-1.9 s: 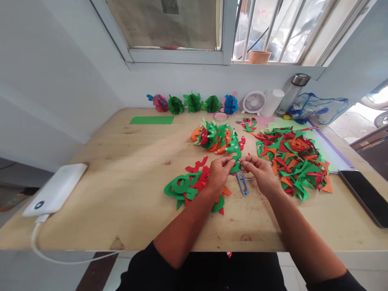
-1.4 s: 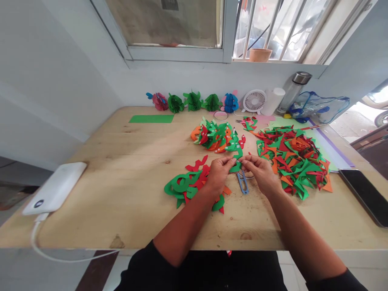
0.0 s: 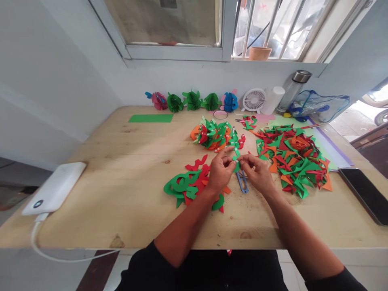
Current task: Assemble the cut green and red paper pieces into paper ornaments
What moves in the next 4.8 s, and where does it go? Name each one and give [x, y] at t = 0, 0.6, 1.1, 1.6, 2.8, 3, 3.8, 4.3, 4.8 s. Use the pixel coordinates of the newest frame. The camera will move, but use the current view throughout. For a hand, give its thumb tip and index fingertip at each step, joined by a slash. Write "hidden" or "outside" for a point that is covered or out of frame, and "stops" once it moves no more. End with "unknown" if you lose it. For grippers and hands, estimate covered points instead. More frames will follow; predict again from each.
green paper cutout with white tape dots: [236, 158] [239, 156] [242, 157] [230, 152] [234, 155] [234, 155] [235, 151] [239, 152] [239, 151]
left hand: [238, 162]/[235, 147] [239, 160]/[234, 146] [241, 163]/[237, 151] [231, 156]/[230, 158] [236, 163]/[234, 164] [236, 163]/[235, 163] [237, 160]/[234, 159] [237, 162]/[239, 162] [234, 161]/[238, 161]
right hand: [241, 163]/[237, 164] [248, 155]/[244, 158] [243, 161]/[248, 167] [247, 157]/[245, 157] [241, 159]/[240, 162] [241, 159]/[240, 162] [239, 161]/[238, 165] [243, 158]/[242, 162] [247, 157]/[245, 159]

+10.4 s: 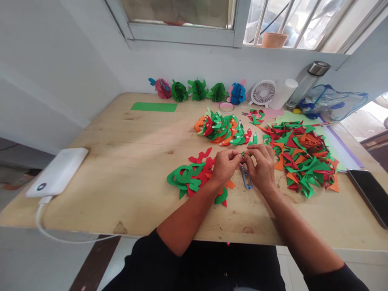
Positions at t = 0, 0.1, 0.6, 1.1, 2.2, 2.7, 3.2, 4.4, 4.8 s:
green paper cutout with white tape dots: [245, 150] [245, 150] [245, 148] [245, 146] [245, 145] [253, 144] stops
right hand: [247, 156]/[245, 157] [247, 156]/[245, 157] [246, 155]/[245, 157] [246, 155]/[245, 157] [255, 152]/[256, 140] [253, 151]/[251, 157] [253, 152]/[250, 158] [252, 153]/[252, 162] [252, 154]/[252, 162]

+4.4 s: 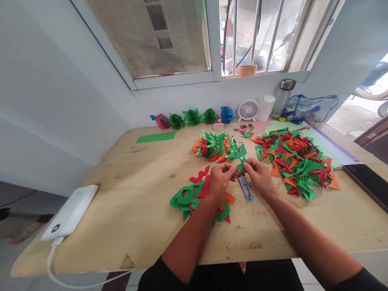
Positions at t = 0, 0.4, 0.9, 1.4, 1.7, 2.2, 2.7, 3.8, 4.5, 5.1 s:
green paper cutout with white tape dots: [240, 158] [240, 157] [239, 159] [235, 161] [234, 161] [226, 156] [229, 157] [225, 155] [235, 159] [235, 159]
blue thread snips: [245, 188] [245, 188] [245, 188] [245, 188] [245, 188] [245, 188] [244, 184] [238, 175] [255, 166] [256, 165]
left hand: [238, 166]/[237, 170] [238, 165]/[237, 170] [238, 164]/[238, 167] [235, 164]/[234, 166] [233, 163]/[233, 165] [225, 161]/[220, 160] [226, 160]/[223, 161] [222, 159]/[220, 160] [234, 165]/[230, 166] [233, 163]/[231, 164]
right hand: [242, 163]/[245, 171] [243, 164]/[245, 171] [241, 165]/[244, 172] [238, 168]/[241, 175] [237, 169]/[241, 176] [245, 170]/[247, 174] [243, 175]/[247, 178] [241, 175]/[241, 177] [249, 159]/[250, 158] [249, 159]/[250, 158]

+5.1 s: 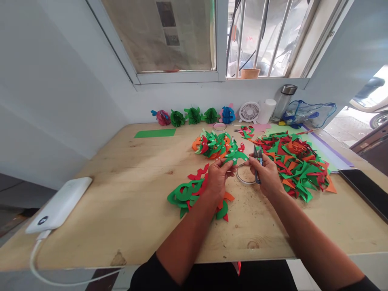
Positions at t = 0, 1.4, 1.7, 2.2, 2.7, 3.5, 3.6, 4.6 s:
blue thread snips: [258, 163] [236, 166] stops
right hand: [250, 158]/[251, 157] [238, 164]/[241, 178] [238, 163]/[242, 179] [237, 164]/[243, 177] [237, 165]/[241, 177] [237, 165]/[237, 175] stops

